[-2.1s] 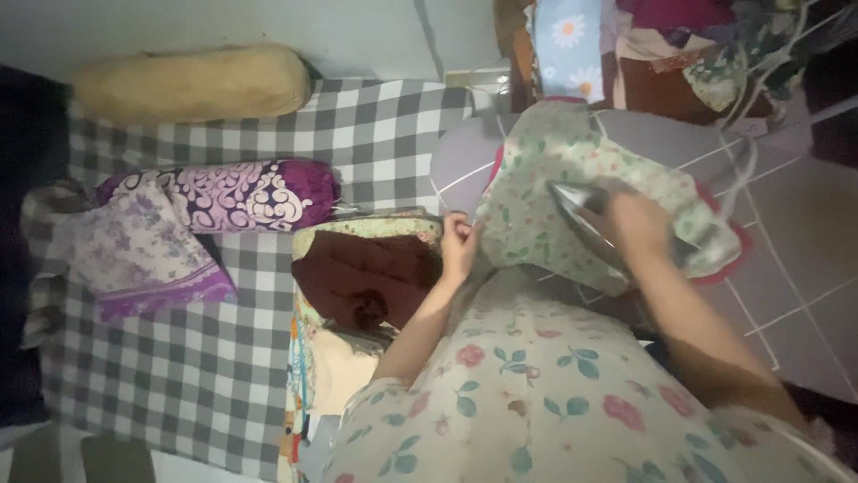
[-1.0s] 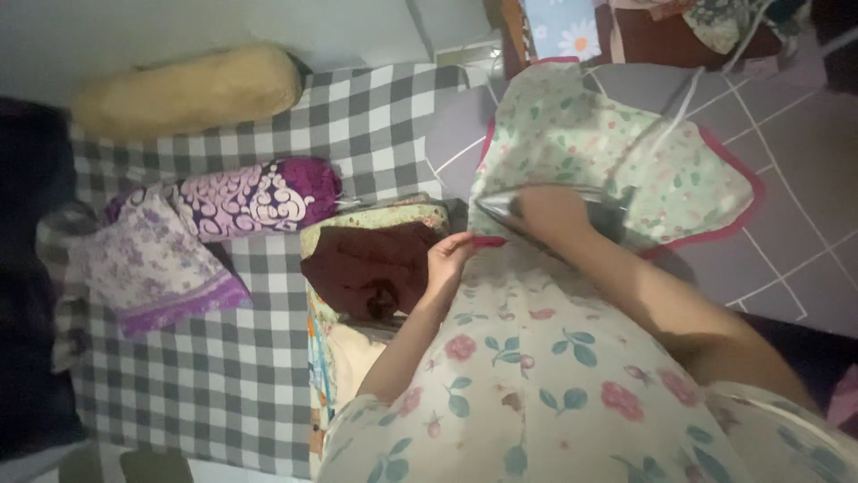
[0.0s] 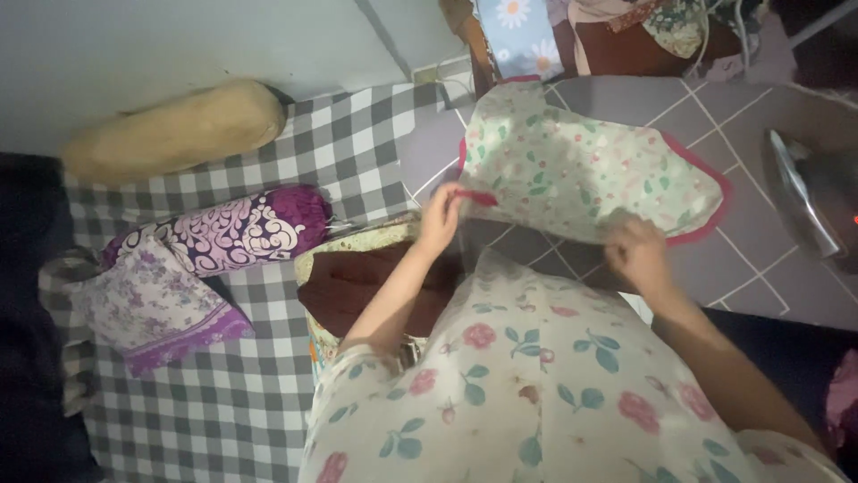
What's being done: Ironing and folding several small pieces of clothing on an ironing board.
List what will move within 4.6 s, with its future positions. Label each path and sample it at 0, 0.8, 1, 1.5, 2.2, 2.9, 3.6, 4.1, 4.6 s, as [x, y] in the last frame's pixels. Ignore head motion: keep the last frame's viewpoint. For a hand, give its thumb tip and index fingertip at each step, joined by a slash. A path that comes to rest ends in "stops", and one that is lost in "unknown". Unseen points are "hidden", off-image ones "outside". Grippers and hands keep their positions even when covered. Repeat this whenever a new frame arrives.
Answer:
dark clothes iron with chrome trim: [818, 195] [818, 195] [818, 198] [651, 196] [569, 185] [780, 191] [814, 192] [805, 178] [584, 181]
white floral baby bodysuit with red trim: [583, 172] [588, 173] [584, 173] [565, 162] [597, 152] [563, 178] [559, 197] [570, 197] [552, 202]
left hand: [460, 197]/[462, 187] [483, 145]/[479, 132] [464, 169]/[459, 148] [458, 201]/[460, 161] [450, 194]/[460, 179] [481, 107]/[465, 114] [452, 187]/[457, 181] [463, 158]/[465, 145] [462, 174]/[473, 143]
right hand: [610, 247]/[606, 236] [637, 211]/[655, 198] [748, 188]/[791, 173] [649, 209]/[691, 206] [519, 183]/[539, 175] [743, 190]/[788, 204] [603, 205]/[605, 195] [774, 155]/[794, 158] [544, 176]/[562, 166]

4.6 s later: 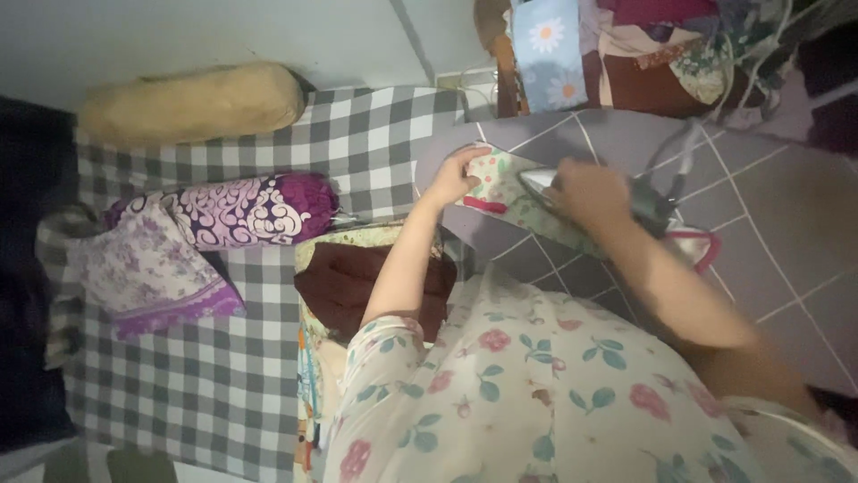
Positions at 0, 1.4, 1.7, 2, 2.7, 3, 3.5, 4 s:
dark clothes iron with chrome trim: [601, 199] [827, 216] [837, 236] [837, 236] [837, 236] [837, 236] [666, 234] [629, 235]
white floral baby bodysuit with red trim: [563, 215] [570, 195] [589, 206] [583, 204] [548, 208] [550, 210] [540, 209] [539, 208]
left hand: [476, 179]/[489, 149] [604, 231]/[625, 204] [639, 243]/[656, 210] [630, 224]/[641, 192] [508, 197]/[527, 170] [497, 196]/[507, 180] [486, 187]/[488, 172] [494, 171]/[507, 159]
right hand: [559, 189]/[577, 180] [786, 217]/[833, 210] [672, 246]/[636, 235] [652, 231]/[668, 215] [553, 266]/[564, 223] [683, 237]/[711, 218] [631, 222]/[678, 219] [588, 229]/[617, 218]

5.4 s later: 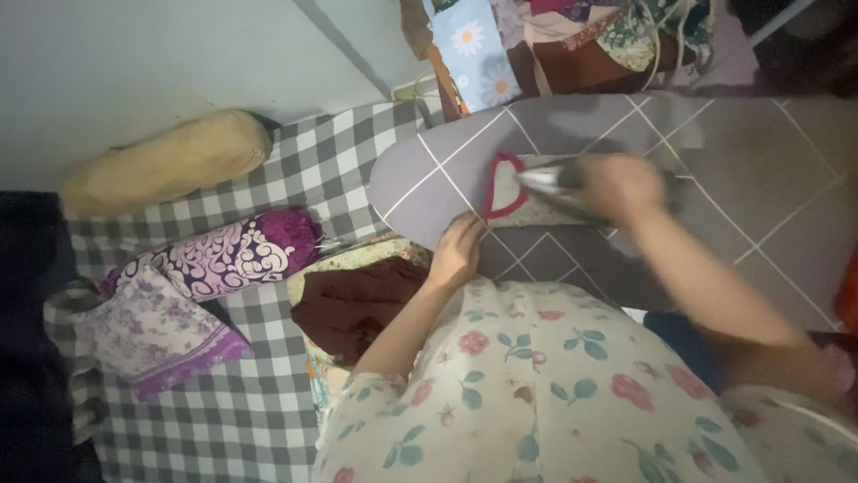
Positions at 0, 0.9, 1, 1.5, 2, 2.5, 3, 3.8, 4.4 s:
dark clothes iron with chrome trim: [597, 186] [781, 177] [757, 160] stops
white floral baby bodysuit with red trim: [547, 199] [565, 195] [564, 184] [492, 31] [497, 51] [470, 35] stops
bright pink baby bodysuit: hidden hidden hidden hidden hidden outside outside outside [781, 77]
left hand: [475, 241]/[483, 220] [529, 196]/[527, 186] [531, 184]/[532, 164] outside [508, 58]/[513, 7] [623, 50]/[625, 6] [757, 173]/[783, 145] [813, 95]/[852, 69] outside
right hand: [583, 189]/[602, 173] [730, 177]/[792, 139] [661, 172]/[694, 121] [524, 57]/[517, 48] [548, 63]/[557, 35] [832, 127]/outside outside outside [840, 159]/outside

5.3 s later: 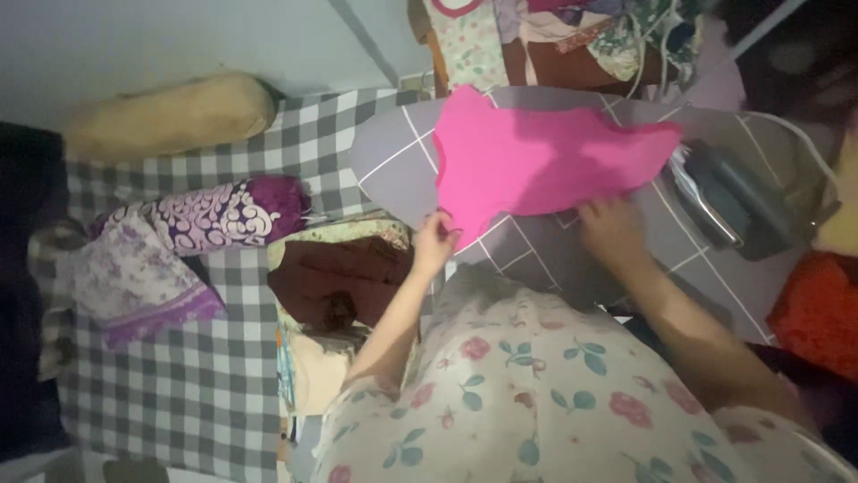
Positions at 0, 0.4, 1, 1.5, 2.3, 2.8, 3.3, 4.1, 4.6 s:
dark clothes iron with chrome trim: [733, 197] [733, 197] [733, 197] [733, 197] [733, 197] [733, 197] [733, 197] [734, 161] [610, 165]
bright pink baby bodysuit: [543, 161] [537, 168] [561, 200] [551, 200] [549, 189] [545, 182] [552, 190] [549, 183] [544, 182]
left hand: [455, 230]/[451, 223] [447, 237]/[450, 217] [460, 247]/[463, 235] [477, 123]/[472, 127] [457, 219]/[455, 214] [456, 228]/[458, 216] [457, 238]/[455, 213] [476, 257]/[476, 246] [478, 224]/[478, 211]
right hand: [580, 226]/[579, 211] [589, 203]/[587, 186] [603, 255]/[605, 256] [607, 172]/[605, 153] [584, 250]/[598, 245] [588, 247]/[589, 242] [595, 247]/[592, 245] [743, 145]/[764, 148] [564, 166]/[593, 142]

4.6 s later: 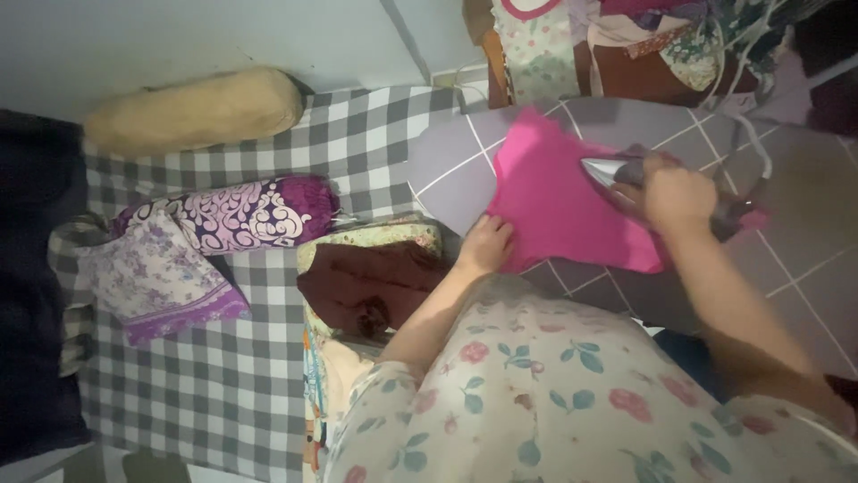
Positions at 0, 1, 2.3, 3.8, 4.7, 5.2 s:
dark clothes iron with chrome trim: [660, 192] [544, 176] [592, 231] [620, 226] [626, 229] [847, 223]
bright pink baby bodysuit: [590, 208] [621, 202] [585, 185] [602, 200] [611, 205] [622, 206]
left hand: [511, 243]/[512, 230] [513, 250]/[509, 234] [478, 265]/[468, 261] [470, 245]/[460, 240] [490, 250]/[472, 244] [481, 259]/[491, 240]
right hand: [609, 190]/[642, 166] [500, 175]/[526, 158] [543, 238]/[570, 217] [762, 215]/[789, 201] [580, 230]/[614, 210] [810, 209]/outside

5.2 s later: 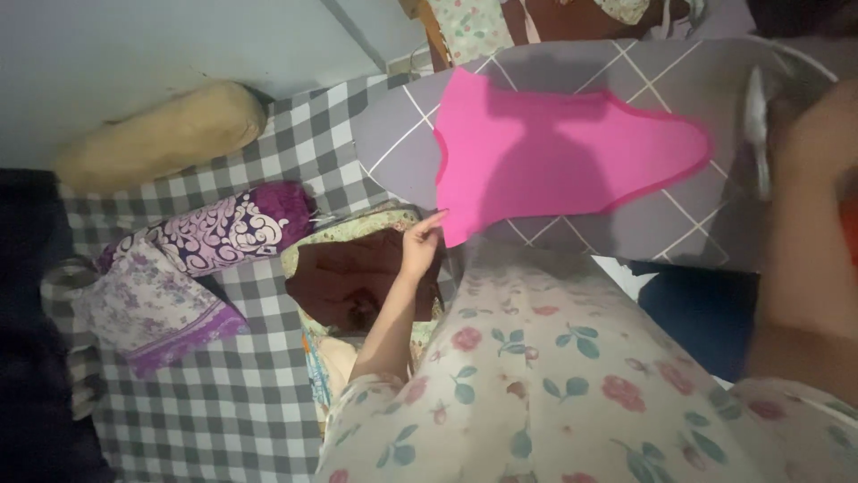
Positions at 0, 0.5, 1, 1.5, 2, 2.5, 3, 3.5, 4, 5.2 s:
dark clothes iron with chrome trim: [780, 134] [791, 135] [775, 135] [564, 173] [570, 157] [718, 129] [781, 130] [764, 123] [597, 157] [547, 133]
bright pink baby bodysuit: [556, 154] [559, 140] [557, 143] [576, 123] [576, 123] [552, 147] [555, 152] [564, 168] [547, 174] [571, 145]
left hand: [441, 232]/[447, 212] [446, 168]/[447, 157] [448, 175]/[437, 155] [443, 173]/[443, 160] [444, 180]/[446, 174] [448, 126]/[443, 109] [447, 122]/[451, 119] [439, 154]/[439, 145] [448, 172]/[456, 147] [444, 170]/[441, 154]
right hand: [745, 127]/[808, 113] [597, 183]/[601, 178] [782, 108]/[822, 102] [524, 184]/[544, 160] [525, 164]/[550, 143] [675, 131]/[729, 136] [596, 117]/[582, 104] [724, 114]/[773, 97] [566, 160]/[586, 142] [500, 148]/[516, 131]

